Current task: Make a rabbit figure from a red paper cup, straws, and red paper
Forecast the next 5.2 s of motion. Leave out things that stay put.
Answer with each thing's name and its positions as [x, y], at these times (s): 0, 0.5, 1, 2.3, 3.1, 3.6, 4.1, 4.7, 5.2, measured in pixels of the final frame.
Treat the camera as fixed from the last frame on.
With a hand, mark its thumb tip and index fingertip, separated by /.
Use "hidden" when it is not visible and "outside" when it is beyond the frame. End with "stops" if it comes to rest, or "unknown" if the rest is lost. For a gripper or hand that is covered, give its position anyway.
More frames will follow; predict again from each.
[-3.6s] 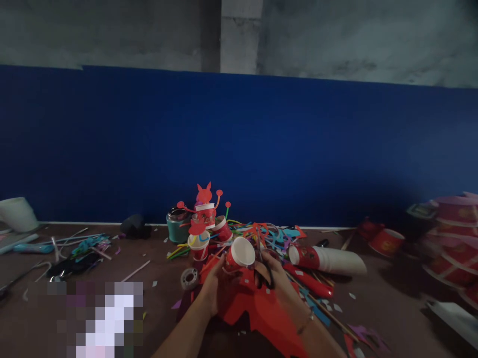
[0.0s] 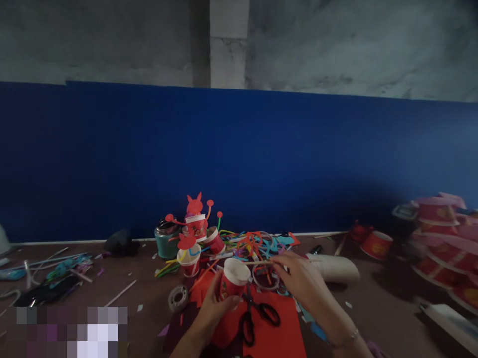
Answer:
red paper cup: [235, 278] [239, 283] [243, 286] [228, 275] [231, 279] [241, 287] [252, 290] [220, 269] [217, 271]
black-handled scissors: [254, 313] [254, 313] [254, 313] [254, 313] [254, 313] [254, 313] [254, 313] [254, 313] [242, 307]
long wooden stick: [272, 262] [278, 270] [266, 279] [286, 279] [258, 291] [243, 311] [275, 264] [280, 282] [285, 300]
left hand: [237, 295]/[225, 266] [241, 300]/[233, 270] [246, 308]/[243, 281] [234, 285]/[218, 262] [241, 293]/[225, 267] [250, 308]/[234, 271] [249, 312]/[242, 276] [217, 268]/[224, 268] [215, 267]/[225, 268]
right hand: [277, 263]/[268, 262] [268, 272]/[257, 276] [264, 278]/[253, 283] [272, 272]/[259, 276] [246, 285]/[237, 293] [257, 261]/[249, 273] [285, 244]/[286, 253] [266, 292]/[256, 282] [258, 303]/[243, 277]

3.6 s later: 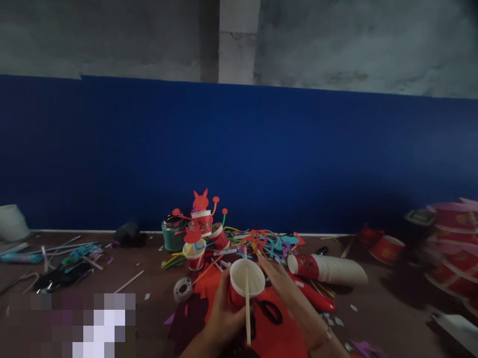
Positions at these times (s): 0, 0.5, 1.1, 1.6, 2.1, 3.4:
red paper cup: [245, 283] [256, 286] [224, 265] stops
black-handled scissors: [263, 313] [263, 313] [263, 313] [248, 302] [248, 310] hidden
long wooden stick: [248, 306] [281, 262] [288, 281] [294, 300] stops
left hand: [253, 304]/[238, 268] [253, 307]/[246, 273] [221, 263]/[228, 264] [220, 262]/[229, 264] [218, 262]/[220, 259] [222, 263]/[211, 259]
right hand: [262, 259]/[253, 270] [291, 243]/[291, 252] [269, 290]/[259, 279] [261, 300]/[247, 274] [251, 316]/[234, 286] unknown

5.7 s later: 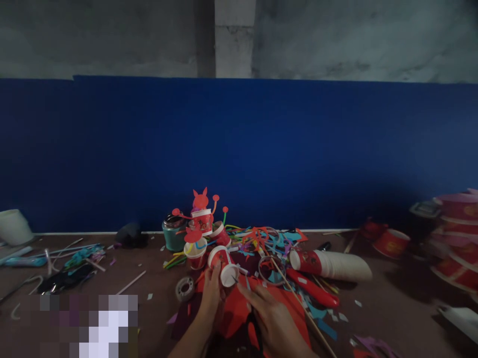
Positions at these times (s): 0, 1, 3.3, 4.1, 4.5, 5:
red paper cup: hidden [222, 264] [232, 266] [229, 269] stops
black-handled scissors: [253, 316] [265, 304] [263, 310] [258, 316] [263, 306] [257, 313]
right hand: [255, 310]/[236, 284] [248, 293]/[240, 297] [248, 301]/[242, 284] [253, 300]/[241, 284] [250, 300]/[243, 282] [261, 309]/[237, 287]

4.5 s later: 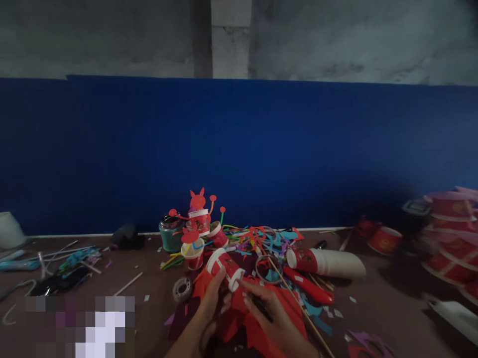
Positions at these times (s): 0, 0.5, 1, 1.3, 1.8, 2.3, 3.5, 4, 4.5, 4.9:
red paper cup: [226, 270] [224, 271] [229, 271] [236, 277] [236, 277] [236, 279] [237, 281] [233, 276] stops
black-handled scissors: [257, 303] [252, 311] [270, 328] [264, 329] stops
long wooden stick: [297, 303] [297, 303] [297, 303] [281, 277] hidden [258, 278] [250, 288] hidden [238, 267] [238, 269]
left hand: [225, 266]/[233, 287] [219, 260]/[227, 289] [237, 278]/[230, 266] [246, 288]/[231, 262] [244, 287]/[231, 262] [247, 287]/[232, 263] [247, 290]/[234, 264] [241, 285]/[228, 262] stops
right hand: [247, 299]/[241, 282] [258, 307]/[234, 286] [273, 303]/[256, 291] [292, 282]/[283, 270] [264, 268]/[252, 268] [248, 273]/[246, 277] [246, 282]/[239, 280] [248, 264]/[243, 274] [245, 267]/[238, 273] [245, 267]/[238, 273]

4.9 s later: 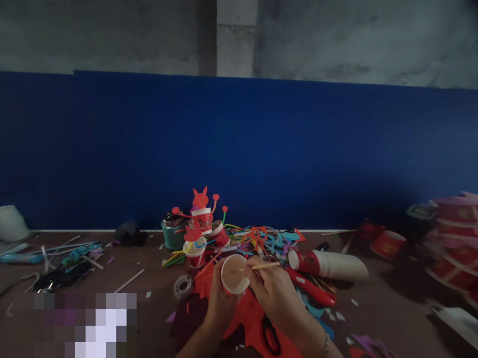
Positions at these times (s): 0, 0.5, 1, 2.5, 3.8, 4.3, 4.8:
long wooden stick: [257, 267] [256, 270] [252, 278] [259, 269] hidden hidden [251, 254]
right hand: [248, 267]/[240, 273] [248, 268]/[241, 275] [244, 277]/[242, 289] [249, 267]/[243, 272] unknown

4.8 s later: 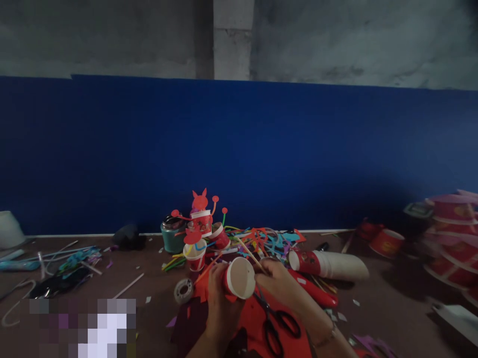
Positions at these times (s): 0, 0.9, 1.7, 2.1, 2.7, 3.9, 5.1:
long wooden stick: [252, 256] [254, 257] [254, 257] [283, 274] [279, 261] [263, 279] [272, 260]
right hand: [257, 277]/[253, 279] [256, 274]/[259, 278] [253, 271]/[262, 279] [268, 248]/[262, 240] [259, 256]/[250, 265] [249, 268]/[238, 257] [284, 254]/[293, 266]

